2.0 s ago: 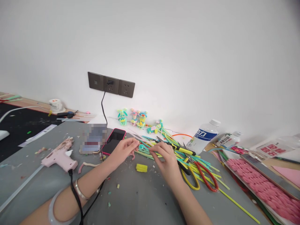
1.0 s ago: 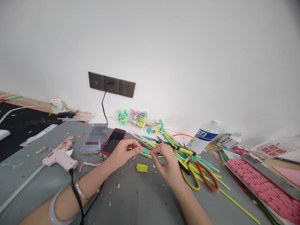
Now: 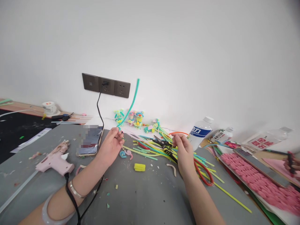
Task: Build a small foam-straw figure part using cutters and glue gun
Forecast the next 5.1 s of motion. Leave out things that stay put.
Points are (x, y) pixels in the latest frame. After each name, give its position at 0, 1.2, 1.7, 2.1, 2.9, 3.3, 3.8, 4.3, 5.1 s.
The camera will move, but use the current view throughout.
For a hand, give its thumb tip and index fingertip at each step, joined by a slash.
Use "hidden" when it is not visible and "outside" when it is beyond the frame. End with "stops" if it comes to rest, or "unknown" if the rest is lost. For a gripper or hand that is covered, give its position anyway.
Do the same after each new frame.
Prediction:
teal pipe cleaner: (133, 104) (167, 144) (172, 172) (167, 148) (165, 146) (170, 164) (150, 174) (163, 152) (157, 176)
left hand: (120, 127)/(117, 132) (145, 156)/(140, 161) (141, 147)/(139, 154) (140, 145)/(139, 153) (144, 159)/(139, 163) (142, 151)/(139, 156) (137, 142)/(135, 148) (144, 154)/(140, 158) (139, 145)/(135, 151)
right hand: (175, 135)/(170, 138) (147, 152)/(146, 154) (144, 155)/(145, 159) (149, 149)/(145, 150) (145, 153)/(144, 156) (147, 153)/(148, 158) (141, 156)/(136, 151) (149, 151)/(145, 152) (141, 158)/(137, 156)

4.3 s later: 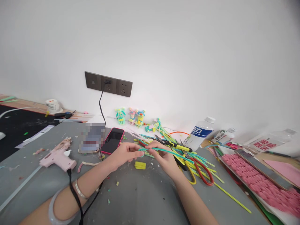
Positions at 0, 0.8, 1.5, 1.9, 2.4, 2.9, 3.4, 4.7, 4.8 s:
teal pipe cleaner: (164, 151) (157, 173) (140, 174) (143, 174) (160, 177) (162, 177) (156, 182) (162, 182) (162, 182)
yellow pipe-cleaner roll: (140, 166) (140, 166) (140, 166) (140, 166) (141, 166) (143, 153) stops
left hand: (145, 152)/(141, 156) (140, 143)/(136, 149) (144, 147)/(140, 153) (144, 146)/(140, 153) (145, 161)/(144, 160) (144, 156)/(144, 151) (141, 154)/(144, 150) (143, 154)/(147, 148) (143, 154)/(146, 148)
right hand: (150, 149)/(146, 150) (142, 156)/(138, 154) (141, 154)/(143, 156) (143, 151)/(146, 155) (150, 152)/(156, 155) (153, 149)/(160, 155) (147, 155)/(151, 159) (150, 153)/(154, 156) (150, 152)/(153, 157)

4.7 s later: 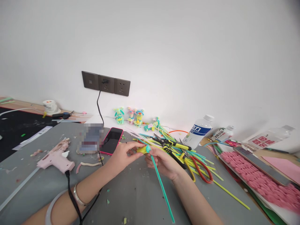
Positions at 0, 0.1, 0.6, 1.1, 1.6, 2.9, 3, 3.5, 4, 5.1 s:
teal pipe cleaner: (160, 181) (161, 181) (157, 183) (155, 174) stops
left hand: (142, 153)/(146, 148) (142, 153)/(145, 147) (142, 152)/(141, 145) (139, 145)/(139, 146) (140, 148)/(139, 143) (142, 153)/(141, 155) (142, 153)/(142, 153) (143, 151)/(142, 146) (144, 155)/(144, 150) (142, 153)/(141, 150)
right hand: (148, 152)/(152, 156) (149, 152)/(152, 157) (148, 155)/(149, 159) (144, 156)/(152, 158) (148, 146)/(151, 155) (144, 152)/(143, 152) (144, 151)/(143, 150) (145, 150)/(145, 148) (144, 151)/(144, 149) (144, 150)/(142, 148)

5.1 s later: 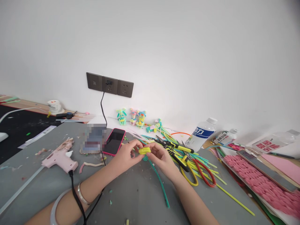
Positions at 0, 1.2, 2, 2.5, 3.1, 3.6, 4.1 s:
yellow pipe-cleaner roll: (144, 151) hidden (139, 150) (133, 147) (135, 141) stops
pink hot glue gun: (59, 157) (59, 157) (48, 142) (146, 130) (164, 152) (161, 153) (161, 152)
right hand: (147, 152)/(145, 150) (77, 167)/(83, 154) (53, 160)/(62, 139) (147, 137)/(133, 135) (164, 156)/(154, 159) (161, 158)/(156, 165) (161, 157)/(152, 162)

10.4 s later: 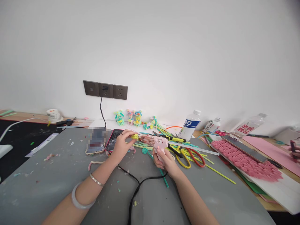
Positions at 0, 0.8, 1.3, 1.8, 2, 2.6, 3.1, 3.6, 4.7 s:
right hand: (157, 148)/(154, 155) (159, 148)/(156, 156) (159, 148)/(156, 157) (159, 148)/(153, 154) (159, 148)/(152, 153) (158, 148)/(151, 151) (160, 148)/(152, 151) (159, 149)/(155, 154) (162, 149)/(152, 149)

